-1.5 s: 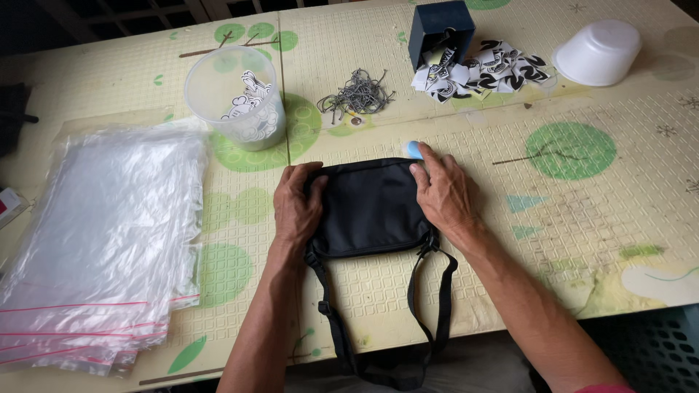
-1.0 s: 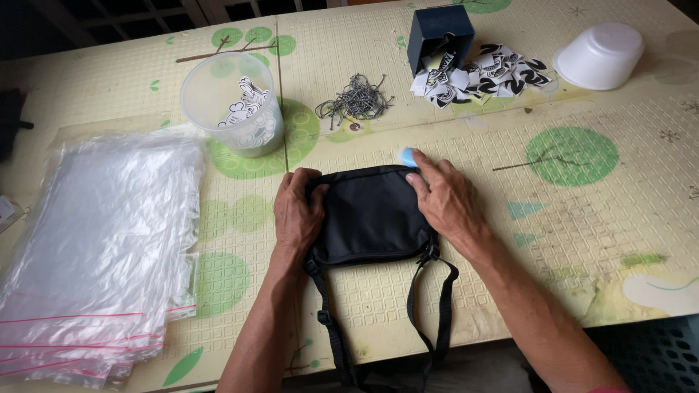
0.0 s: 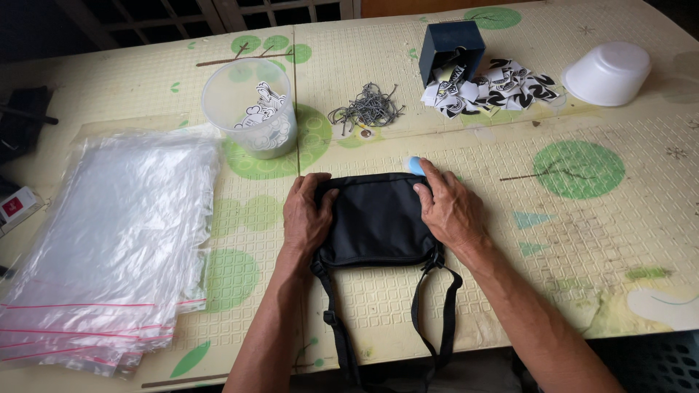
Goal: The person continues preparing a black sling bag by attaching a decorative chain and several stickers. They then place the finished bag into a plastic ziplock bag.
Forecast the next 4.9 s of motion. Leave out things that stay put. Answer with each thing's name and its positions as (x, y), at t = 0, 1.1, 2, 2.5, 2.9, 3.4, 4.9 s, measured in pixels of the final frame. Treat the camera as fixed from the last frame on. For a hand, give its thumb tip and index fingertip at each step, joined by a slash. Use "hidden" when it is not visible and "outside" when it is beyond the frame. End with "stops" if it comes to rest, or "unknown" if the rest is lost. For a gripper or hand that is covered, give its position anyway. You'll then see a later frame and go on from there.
small light blue brush: (418, 168) (422, 168) (399, 196) (411, 189) (433, 221) (380, 280) (420, 253)
left hand: (336, 192)/(329, 176) (337, 193)/(328, 176) (326, 181)/(329, 175) (326, 186)/(329, 178) (329, 185)/(332, 179) (333, 190)/(329, 176) (360, 224)/(334, 237)
right hand: (416, 186)/(422, 161) (416, 184)/(421, 163) (407, 210)/(394, 192) (439, 203)/(412, 186) (452, 226)/(430, 219) (397, 284)/(364, 276) (439, 288)/(428, 250)

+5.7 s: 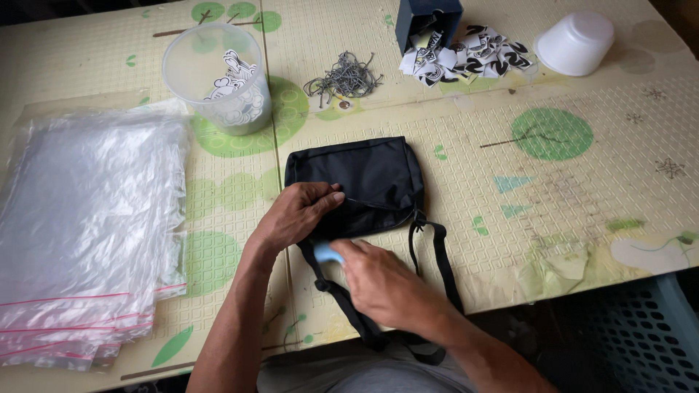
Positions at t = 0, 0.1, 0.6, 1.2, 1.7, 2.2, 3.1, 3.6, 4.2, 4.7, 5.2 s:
black sling bag: (355, 187) (355, 184) (355, 185) (353, 184) (359, 186) (355, 188) (427, 145) (360, 202) stops
small light blue brush: (332, 254) (348, 291) (431, 193) (439, 128) (435, 130) (429, 173) (501, 190) (437, 155) (324, 166) (324, 163) (350, 164)
left hand: (341, 195)/(313, 213) (343, 198)/(320, 217) (411, 221)/(401, 212) (432, 180)/(410, 164) (401, 132)/(388, 142) (394, 133)/(390, 142) (405, 152)/(387, 95) (310, 213)/(285, 195) (327, 233)/(300, 217) (329, 230)/(294, 206) (346, 244)/(303, 212)
right hand: (344, 267)/(329, 247) (364, 294)/(344, 284) (447, 204)/(428, 190) (447, 141)/(437, 127) (443, 141)/(431, 127) (443, 187)/(423, 175) (504, 188)/(488, 188) (444, 165)/(443, 152) (339, 169)/(326, 163) (338, 167)/(320, 157) (365, 166)/(347, 159)

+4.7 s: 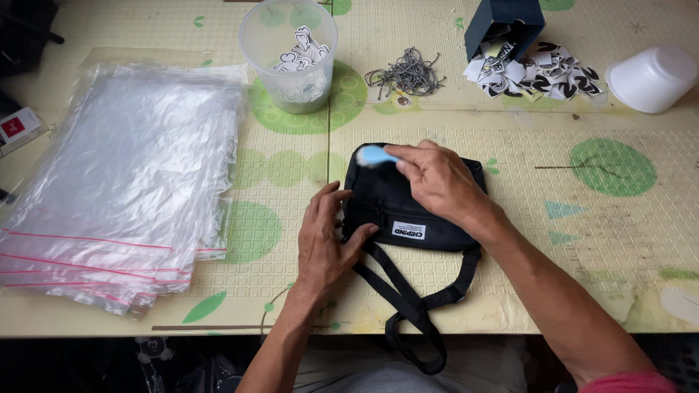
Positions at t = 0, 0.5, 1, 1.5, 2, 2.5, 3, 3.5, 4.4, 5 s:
small light blue brush: (387, 157) (410, 162) (430, 257) (443, 201) (482, 179) (484, 271) (360, 211) (532, 231) (410, 171) (526, 159)
left hand: (378, 224)/(349, 194) (391, 241)/(355, 201) (394, 242)/(355, 202) (401, 243)/(363, 197) (401, 242)/(363, 198) (402, 240)/(363, 200) (388, 240)/(350, 189) (399, 245)/(364, 200) (387, 141)/(391, 143) (390, 141)/(389, 142)
right hand: (401, 163)/(382, 150) (426, 168)/(408, 157) (443, 247)/(420, 252) (464, 212)/(441, 205) (500, 191)/(480, 180) (504, 267)/(472, 266) (373, 215)/(354, 201) (561, 242)/(542, 238) (415, 185)/(408, 164) (520, 186)/(527, 162)

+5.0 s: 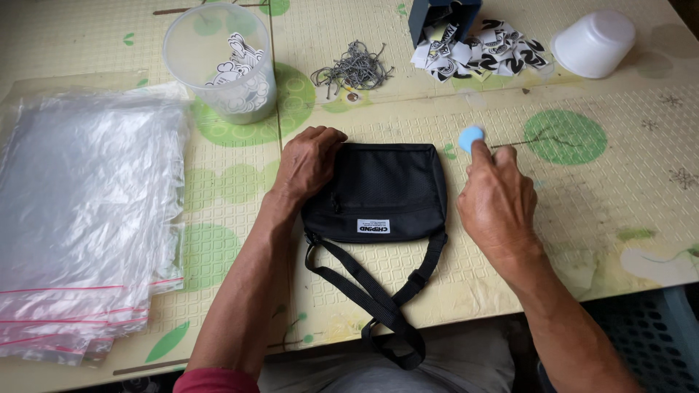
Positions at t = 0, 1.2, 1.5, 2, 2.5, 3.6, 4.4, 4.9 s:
small light blue brush: (474, 144) (431, 153) (424, 163) (387, 175) (336, 156) (317, 219) (357, 200) (383, 180)
left hand: (340, 142)/(340, 143) (390, 144)/(379, 144) (386, 144)/(377, 145) (317, 155)/(315, 142) (311, 143)/(314, 137) (311, 144)/(313, 141) (313, 144)/(306, 139) (308, 249)/(305, 234)
right hand: (471, 172)/(476, 147) (447, 171)/(433, 155) (443, 164)/(429, 162) (396, 190)/(385, 174) (344, 163)/(333, 147) (333, 216)/(312, 216) (370, 212)/(354, 192) (393, 193)/(383, 174)

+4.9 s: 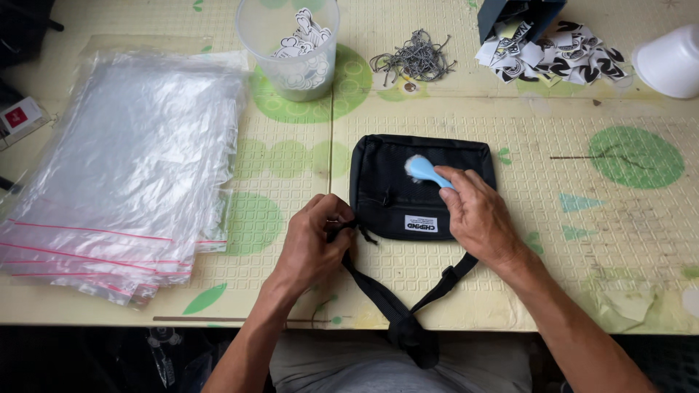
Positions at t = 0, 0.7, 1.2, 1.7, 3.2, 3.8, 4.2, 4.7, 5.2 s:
small light blue brush: (434, 175) (425, 171) (426, 218) (428, 218) (433, 224) (452, 188) (448, 192) (418, 205) (436, 209)
left hand: (349, 233)/(349, 217) (394, 220)/(411, 226) (402, 207)/(412, 192) (404, 204)/(412, 194) (386, 193)/(397, 190) (389, 198)/(396, 194) (365, 237)/(373, 243) (406, 240)/(384, 232) (405, 240)/(378, 230)
right hand: (443, 189)/(434, 169) (437, 185)/(426, 167) (447, 219)/(426, 212) (445, 217)/(427, 213) (454, 223)/(434, 214) (463, 202)/(453, 185) (461, 208)/(451, 188) (440, 224)/(424, 198) (453, 229)/(440, 198)

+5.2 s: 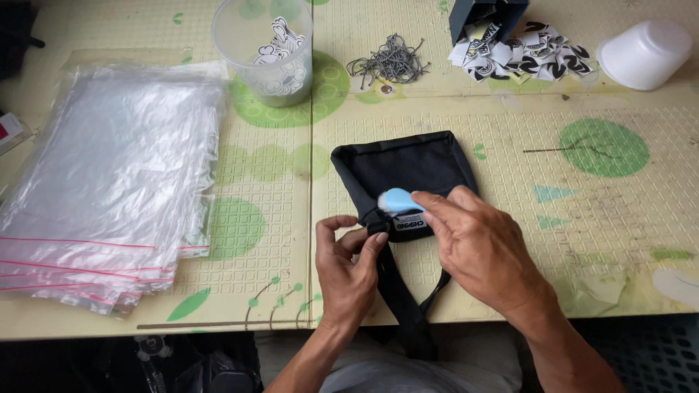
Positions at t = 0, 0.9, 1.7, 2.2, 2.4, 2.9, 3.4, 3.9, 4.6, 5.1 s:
small light blue brush: (410, 202) (402, 226) (411, 232) (394, 241) (405, 236) (418, 222) (391, 242) (414, 230) (448, 247) (463, 239)
left hand: (382, 234)/(356, 226) (377, 235)/(372, 219) (374, 230)/(364, 217) (363, 226)/(370, 210) (370, 232)/(368, 209) (376, 243)/(371, 214) (362, 214)/(371, 222) (358, 212)/(369, 222) (289, 198)/(344, 203) (427, 230)/(460, 202)
right hand: (426, 220)/(413, 191) (421, 242)/(404, 218) (437, 244)/(414, 219) (413, 258)/(396, 229) (424, 256)/(410, 227) (437, 243)/(425, 215) (405, 262)/(393, 236) (429, 255)/(420, 225) (464, 264)/(452, 240) (480, 260)/(468, 233)

